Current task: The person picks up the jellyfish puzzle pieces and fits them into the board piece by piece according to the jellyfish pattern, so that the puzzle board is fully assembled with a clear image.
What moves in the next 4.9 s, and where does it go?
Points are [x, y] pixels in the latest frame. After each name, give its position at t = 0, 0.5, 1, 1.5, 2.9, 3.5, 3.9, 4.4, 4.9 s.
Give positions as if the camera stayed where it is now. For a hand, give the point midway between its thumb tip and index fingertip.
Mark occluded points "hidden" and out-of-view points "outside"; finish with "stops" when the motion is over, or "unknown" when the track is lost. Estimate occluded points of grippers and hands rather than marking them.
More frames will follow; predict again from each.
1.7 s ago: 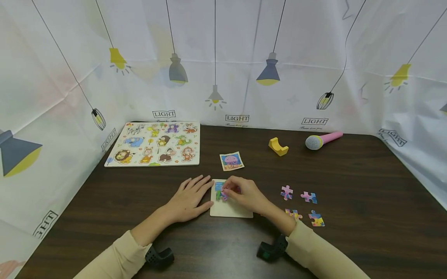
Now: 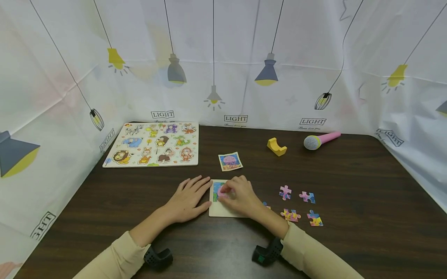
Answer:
right hand: [228, 195] [228, 195] [227, 192] [237, 187] [288, 187] [289, 190] [290, 189] [290, 184] [283, 185]

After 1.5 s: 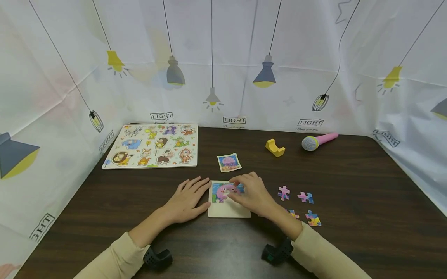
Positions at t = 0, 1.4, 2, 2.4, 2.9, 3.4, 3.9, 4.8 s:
pink and purple puzzle piece: [284, 192] [283, 192] [284, 191] [285, 191] [282, 190] [275, 191] [262, 193] [236, 197]
right hand: [236, 188] [286, 187] [287, 190] [289, 190] [288, 184] [282, 185] [268, 186] [242, 189]

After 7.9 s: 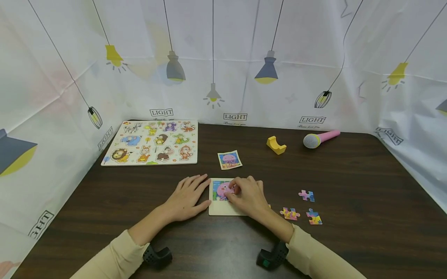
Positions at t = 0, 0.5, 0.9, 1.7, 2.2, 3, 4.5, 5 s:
right hand: [235, 189] [235, 188] [235, 189] [239, 187] [261, 185] [308, 186] [311, 192] [310, 192]

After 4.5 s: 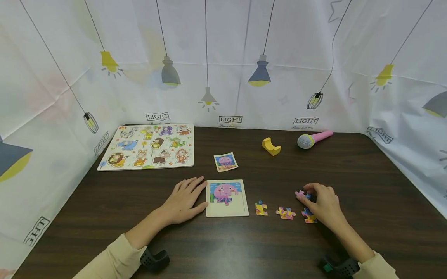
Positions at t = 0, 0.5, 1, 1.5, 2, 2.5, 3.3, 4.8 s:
pink and blue puzzle piece: [303, 195] [303, 195] [303, 194] [292, 192] [272, 190] [253, 190] [237, 193] [237, 195]
right hand: [306, 191] [305, 191] [306, 189] [295, 186] [276, 184] [257, 184] [241, 189] [239, 191]

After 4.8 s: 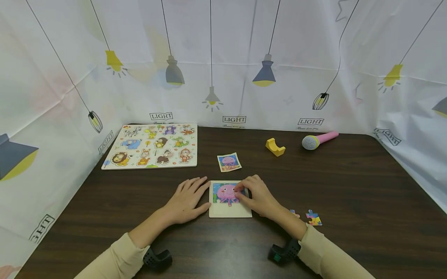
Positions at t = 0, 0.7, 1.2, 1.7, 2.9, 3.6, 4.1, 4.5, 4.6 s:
right hand: [242, 192] [243, 192] [250, 195] [263, 202] [269, 207] stops

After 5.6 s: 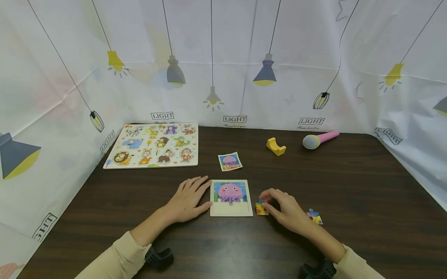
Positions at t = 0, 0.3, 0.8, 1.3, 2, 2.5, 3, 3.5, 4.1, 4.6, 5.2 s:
yellow and orange corner puzzle piece: [262, 208] [257, 208] [246, 207] [229, 205] [222, 206] [221, 205] [220, 206] stops
right hand: [268, 200] [262, 199] [251, 197] [235, 196] [227, 197] [227, 194] [225, 196] [225, 199] stops

